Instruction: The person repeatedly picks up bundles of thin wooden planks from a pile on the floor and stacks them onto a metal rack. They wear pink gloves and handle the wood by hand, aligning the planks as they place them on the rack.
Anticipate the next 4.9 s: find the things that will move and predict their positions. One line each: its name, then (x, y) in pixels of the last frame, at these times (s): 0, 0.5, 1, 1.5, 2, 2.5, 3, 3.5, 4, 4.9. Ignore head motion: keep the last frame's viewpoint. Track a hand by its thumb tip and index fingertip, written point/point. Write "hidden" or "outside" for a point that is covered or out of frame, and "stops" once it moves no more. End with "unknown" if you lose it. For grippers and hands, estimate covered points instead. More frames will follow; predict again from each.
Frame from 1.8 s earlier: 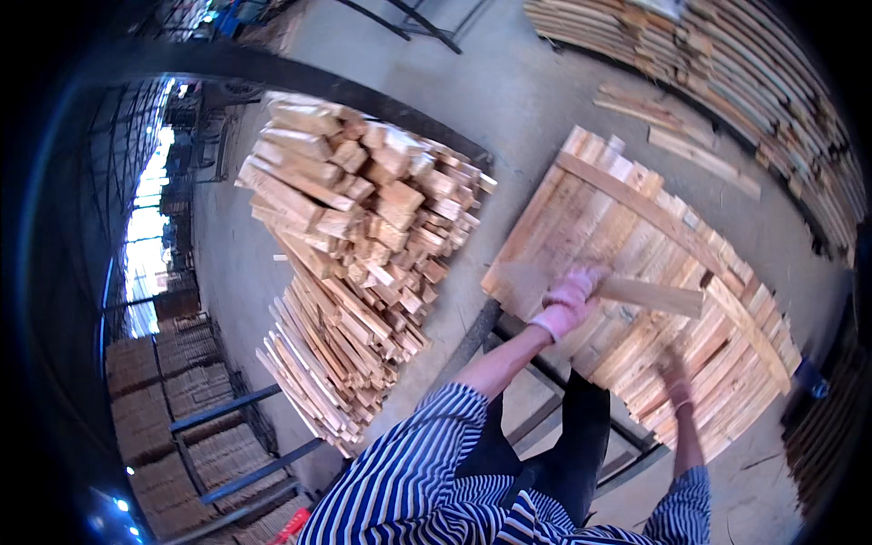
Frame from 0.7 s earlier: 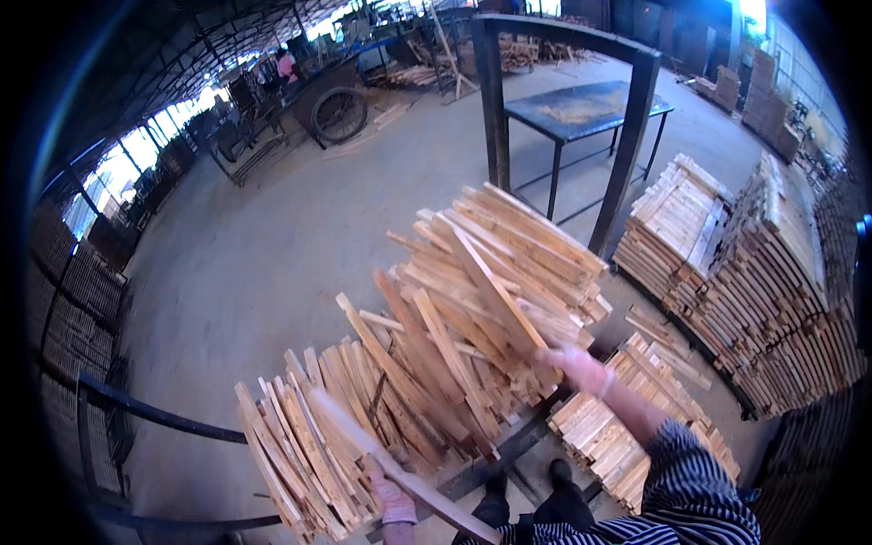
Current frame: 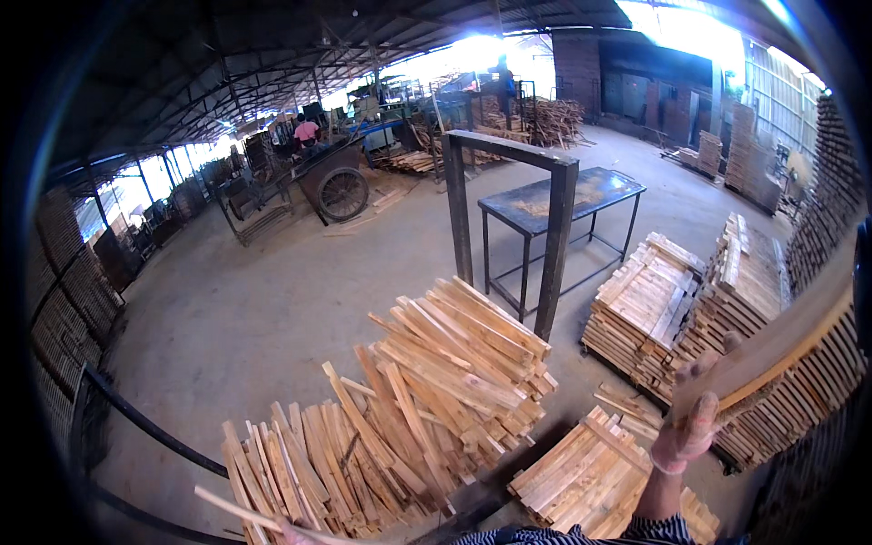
small bundle of wooden planks: (279, 526) outside outside outside (391, 463) (343, 499) (330, 531) (343, 492) outside (397, 400)
broad wooden plank: (774, 343) (457, 133) hidden hidden hidden hidden hidden hidden hidden hidden
long pale wooden plank: (360, 420) (360, 420) (360, 420) (360, 420) (360, 420) (360, 420) (360, 420) (360, 420) (344, 429) (394, 368)
left hand: (275, 517)/(288, 522) outside unknown
right hand: (699, 398)/(741, 346) (457, 138)/(460, 110) (459, 380)/(465, 361) (465, 345)/(467, 350) (446, 502)/(443, 479) (506, 405)/(493, 383) (454, 447)/(454, 420) (386, 487)/(389, 467) (385, 457)/(383, 436) (465, 482)/(484, 432)

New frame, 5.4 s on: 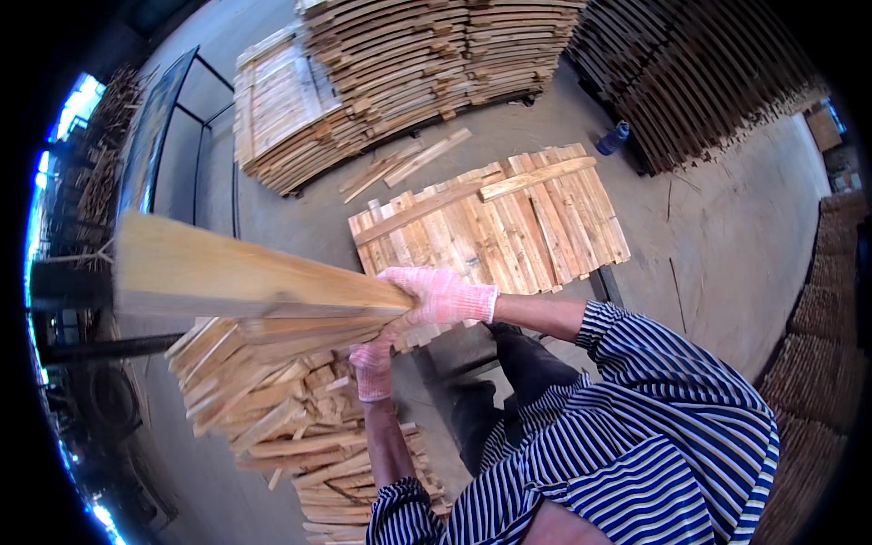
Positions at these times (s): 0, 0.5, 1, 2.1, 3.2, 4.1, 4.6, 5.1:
small bundle of wooden planks: (307, 327) (401, 256) (447, 275) (461, 278) (461, 302) (425, 312) stops
long pale wooden plank: (266, 277) (391, 229) (548, 289) (559, 283) (570, 266) (518, 290) stops
bundle of thin wooden planks: hidden hidden hidden hidden hidden (310, 443) (297, 448) (266, 456)
left hand: (394, 328)/(375, 312) (413, 281)/(404, 265) (455, 291)/(434, 271) (422, 214)/(412, 197) (458, 312)/(463, 297) (398, 403)/(382, 424) (311, 443)/(315, 444) (306, 432)/(316, 430)
right hand: (398, 334)/(378, 286) (439, 269)/(435, 242) (570, 294)/(560, 284) (573, 287)/(566, 285) (582, 267)/(574, 262) (495, 344)/(472, 322) (377, 435)/(351, 414) (311, 421)/(275, 411)

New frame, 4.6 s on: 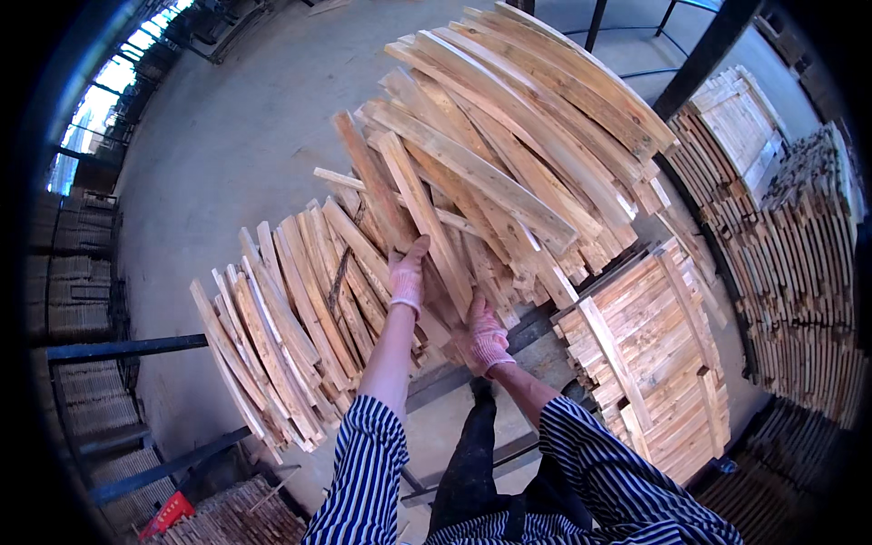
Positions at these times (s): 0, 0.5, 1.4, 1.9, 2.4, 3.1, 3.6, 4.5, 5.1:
bundle of thin wooden planks: (416, 225) (400, 180) (373, 226) (392, 257) (375, 316) (466, 296) (780, 292) (747, 446) (709, 453)
left hand: (419, 240)/(407, 240) (441, 234)/(431, 239) (415, 266)/(434, 264) (404, 313)/(417, 303) (421, 377)/(432, 367) (480, 359)/(476, 340) (670, 368)/(684, 324) (706, 412)/(689, 404) (630, 462)/(632, 455)
right hand: (458, 332)/(477, 291) (510, 264)/(518, 202) (432, 312)/(445, 266) (438, 259)/(433, 225) (427, 350)/(433, 352) (490, 376)/(504, 311) (672, 369)/(697, 308) (698, 429)/(682, 431) (674, 453)/(695, 457)

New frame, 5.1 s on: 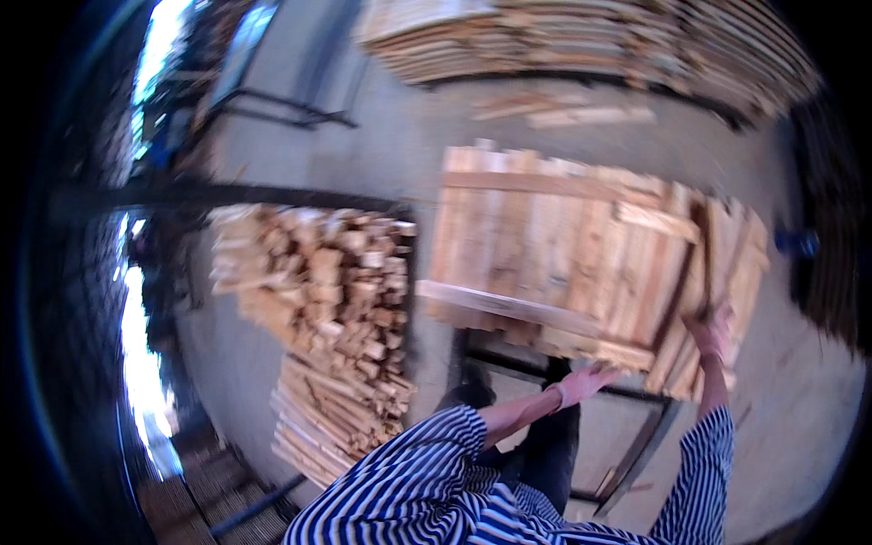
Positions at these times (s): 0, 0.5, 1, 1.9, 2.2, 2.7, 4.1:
thick bundle of wooden planks: hidden (260, 283) (259, 284) (244, 311) (290, 370) (297, 348) (627, 276)
left hand: (602, 382)/(611, 367) (373, 386)/(383, 377) (263, 285)/(275, 277) (242, 329)/(261, 309) (321, 411)/(341, 391) (326, 400)/(338, 367) (623, 266)/(606, 259)
right hand: (681, 319)/(722, 295) (505, 338)/(533, 303) (255, 263)/(287, 232) (237, 329)/(254, 291) (275, 368)/(297, 350) (313, 394)/(317, 328) (632, 282)/(672, 262)

